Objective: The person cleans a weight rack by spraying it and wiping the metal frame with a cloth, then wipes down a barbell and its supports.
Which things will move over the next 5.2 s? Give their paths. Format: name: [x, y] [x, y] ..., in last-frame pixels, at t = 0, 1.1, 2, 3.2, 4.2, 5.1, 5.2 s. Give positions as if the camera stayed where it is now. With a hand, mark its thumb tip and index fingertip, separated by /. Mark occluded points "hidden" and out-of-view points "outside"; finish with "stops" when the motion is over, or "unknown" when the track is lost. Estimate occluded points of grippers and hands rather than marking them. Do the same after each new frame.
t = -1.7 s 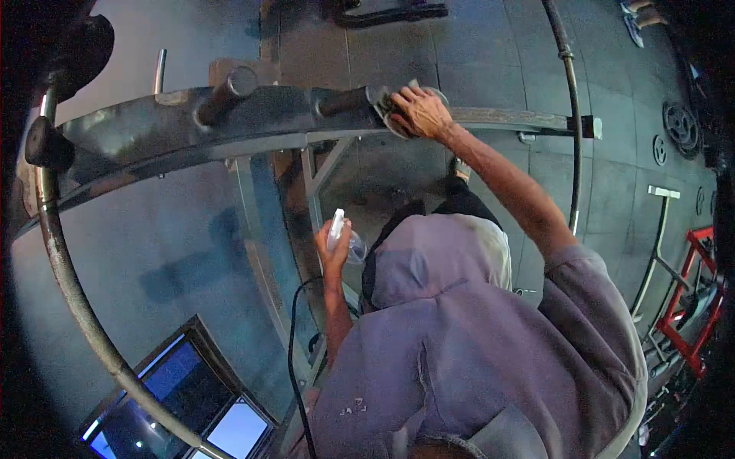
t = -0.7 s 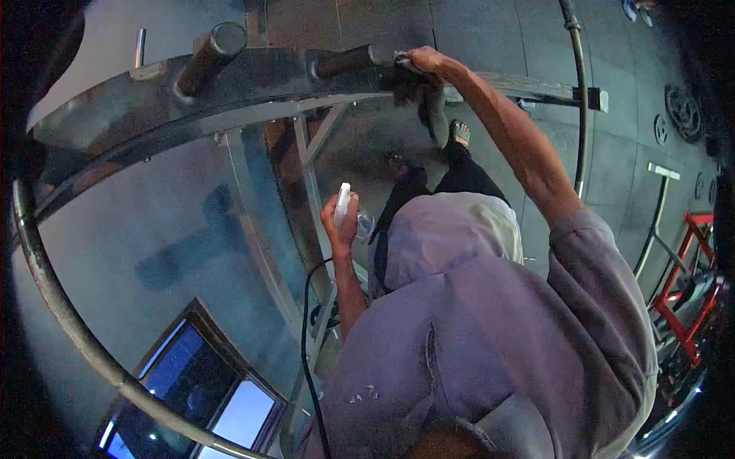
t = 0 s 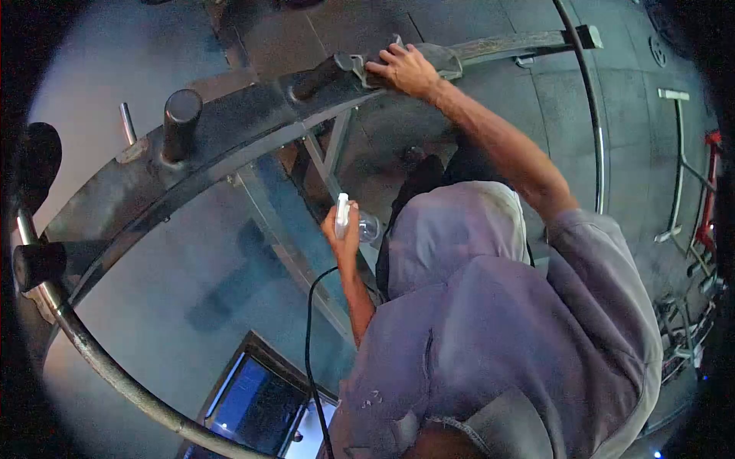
grey cleaning cloth: [419, 62] [332, 75] [362, 75] [392, 79] [471, 82] [398, 69] [392, 63]
clear spray bottle with white nozzle: [355, 223] [355, 228] [370, 211] [386, 178] [409, 130] [344, 183] [338, 189]
left hand: [351, 205]/[350, 203] [358, 215]/[354, 213] [371, 194]/[368, 192] [386, 156]/[381, 155] [407, 98]/[395, 104] [354, 180]/[346, 183] [345, 184]/[339, 187]
right hand: [378, 76]/[377, 64] [352, 108]/[339, 89] [373, 112]/[365, 89] [401, 95]/[400, 84] [471, 83]/[474, 74] [401, 76]/[402, 71] [392, 78]/[394, 68]

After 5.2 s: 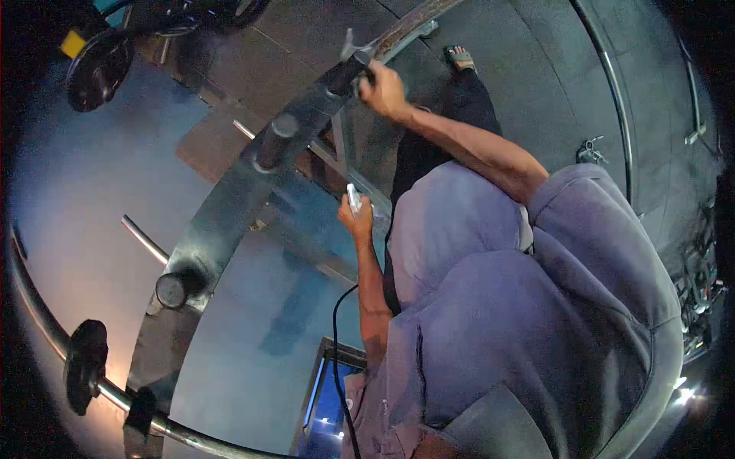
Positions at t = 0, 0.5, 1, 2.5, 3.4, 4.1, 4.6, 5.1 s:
grey cleaning cloth: [356, 60] [359, 51] [329, 63] [342, 64] [345, 55] [315, 76] [363, 68] [370, 86]
clear spray bottle with white nozzle: [356, 201] [360, 199] [360, 195] [359, 197] [358, 193] [373, 198] stops
left hand: [361, 194]/[357, 199] [362, 188]/[359, 188] [363, 184]/[360, 183] [365, 186]/[359, 185] [366, 185]/[361, 185] [383, 189]/[376, 191] [378, 187]/[373, 187] [378, 185]/[373, 185]
right hand: [363, 77]/[361, 64] [371, 73]/[367, 66] [357, 76]/[351, 70] [366, 92]/[355, 78] [365, 75]/[353, 68] [322, 82]/[310, 77] [364, 81]/[368, 74] [350, 96]/[348, 84]

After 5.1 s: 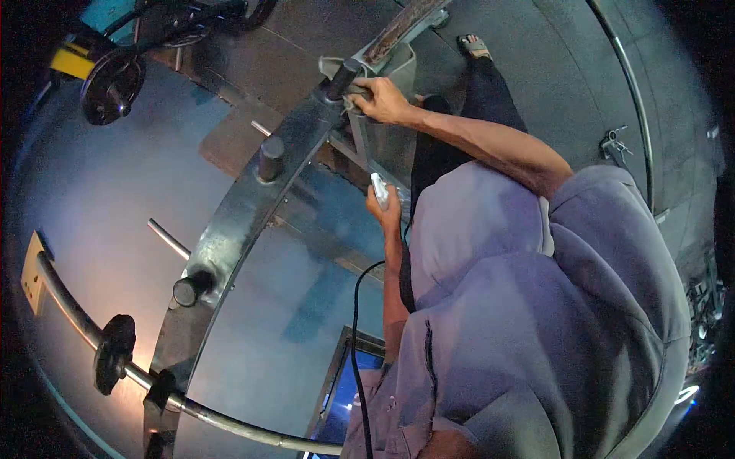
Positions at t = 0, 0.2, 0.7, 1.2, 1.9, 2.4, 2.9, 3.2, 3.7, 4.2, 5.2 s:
grey cleaning cloth: [373, 86] [364, 60] [310, 98] [355, 124] outside outside outside [358, 49] outside outside outside
clear spray bottle with white nozzle: [381, 192] [383, 192] [382, 188] [387, 169] [413, 192] [420, 205] [419, 216] [413, 222] [420, 204] [422, 206] [400, 212]
left hand: [390, 181]/[386, 182] [387, 187]/[383, 185] [390, 184]/[384, 179] [395, 161]/[388, 160] [404, 182]/[401, 180] [414, 193]/[410, 192] [417, 206]/[415, 205] [411, 215]/[404, 212] [420, 194]/[414, 192] [423, 197]/[419, 195] [402, 204]/[400, 204]
right hand: [353, 98]/[352, 85] [369, 74]/[376, 70] [308, 104]/[312, 95] [374, 143]/[368, 131] outside outside [426, 8]/outside [381, 59]/[364, 55] outside [413, 13]/[411, 9] outside

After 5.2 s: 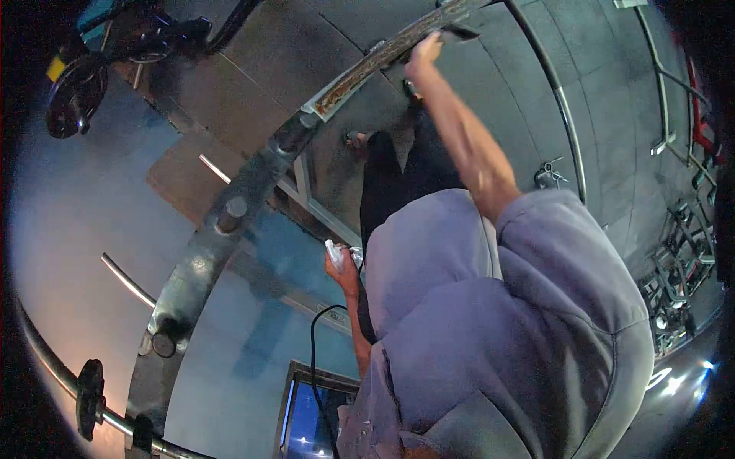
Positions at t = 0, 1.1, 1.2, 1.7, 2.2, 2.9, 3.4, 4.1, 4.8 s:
grey cleaning cloth: [454, 31] [334, 69] [335, 66] outside [316, 73] [314, 68] outside outside outside
clear spray bottle with white nozzle: [342, 255] [359, 261] [360, 260] [359, 250] [368, 238] [332, 207] [343, 202] [370, 152] [373, 140]
left hand: [344, 247]/[342, 246] [360, 256]/[356, 252] [360, 253]/[355, 250] [359, 242]/[354, 240] [371, 231]/[365, 229] [337, 197]/[333, 197] [347, 192]/[342, 194] [376, 143]/[369, 146] [379, 133]/[371, 135]
right hand: [438, 31]/[434, 34] [307, 106]/[310, 99] [309, 104]/[309, 99] outside [335, 81]/[340, 77] [309, 103]/[316, 97] [435, 3]/[444, 1] [438, 1]/[451, 1] [376, 39]/[388, 38]

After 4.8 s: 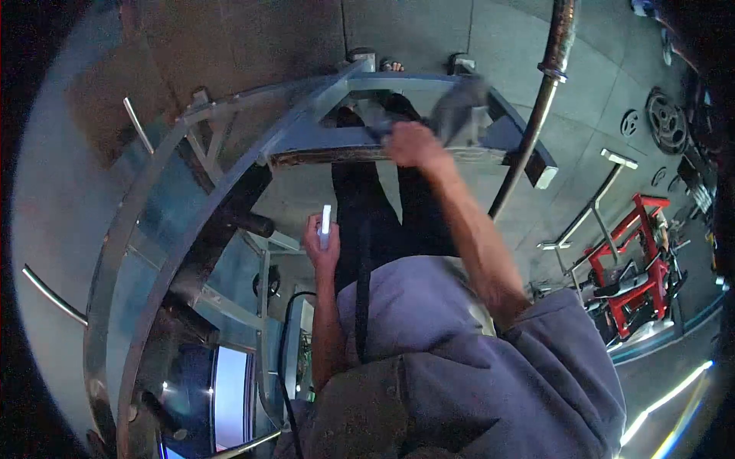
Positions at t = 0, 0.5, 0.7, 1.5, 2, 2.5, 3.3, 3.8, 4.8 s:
grey cleaning cloth: [442, 117] [400, 107] [298, 134] [367, 74] [459, 65] [486, 94] [143, 245] [97, 346] [120, 341]
clear spray bottle with white nozzle: [325, 228] [319, 222] [320, 223] [321, 223] [329, 228] [320, 230] [323, 244] [305, 253] [293, 260]
left hand: [334, 225]/[325, 220] [335, 218]/[325, 208] [329, 222]/[318, 211] [333, 220]/[323, 211] [339, 226]/[331, 219] [332, 229]/[325, 219] [338, 239]/[328, 232] [313, 252]/[305, 249] [298, 260]/[291, 254]
right hand: [389, 144]/[398, 144] [364, 118]/[377, 122] [238, 167]/[242, 169] [367, 90]/[365, 80] [466, 85]/[470, 83] [473, 107]/[479, 104] [158, 261]/[163, 250] [118, 408]/[127, 399] [249, 131]/[259, 126]

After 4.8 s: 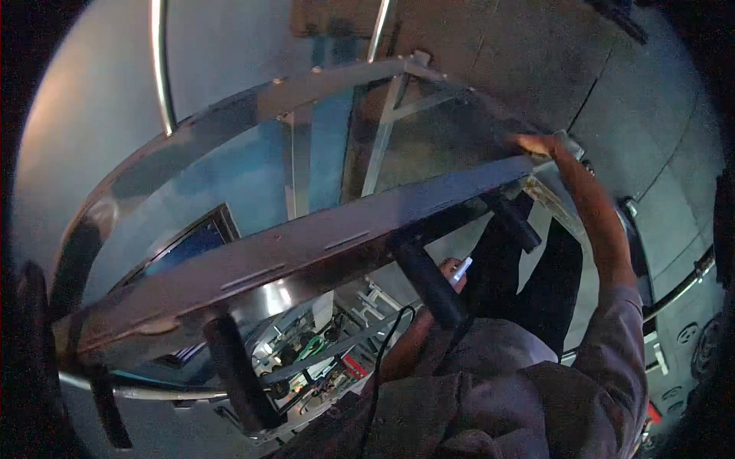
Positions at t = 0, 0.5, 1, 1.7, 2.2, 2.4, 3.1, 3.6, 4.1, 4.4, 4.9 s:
grey cleaning cloth: [360, 219] [379, 235] [574, 249] [449, 328] [463, 285] [460, 294] [402, 244] [114, 275] [199, 169] [217, 156] [185, 179]
clear spray bottle with white nozzle: [459, 272] [487, 272] [455, 283] [262, 239] [252, 204] [269, 188] [265, 227] [324, 245] [346, 256] [346, 249] [339, 260]
left hand: [465, 275]/[461, 265] [492, 281]/[486, 267] [462, 289]/[455, 277] [255, 232]/[258, 234] [227, 186]/[229, 190] [247, 166]/[246, 170] [237, 207]/[228, 198] [323, 236]/[314, 233] [344, 243]/[340, 241] [338, 240]/[340, 236] [332, 248]/[335, 245]
right hand: [507, 135]/[504, 137] [337, 321]/[360, 225] [617, 253]/[596, 221] [451, 340]/[464, 329] [471, 294]/[479, 280] [471, 306]/[481, 291] [397, 246]/[411, 233] [112, 304]/[86, 283] [176, 187]/[185, 154] [185, 172]/[206, 133] [174, 200]/[169, 164]

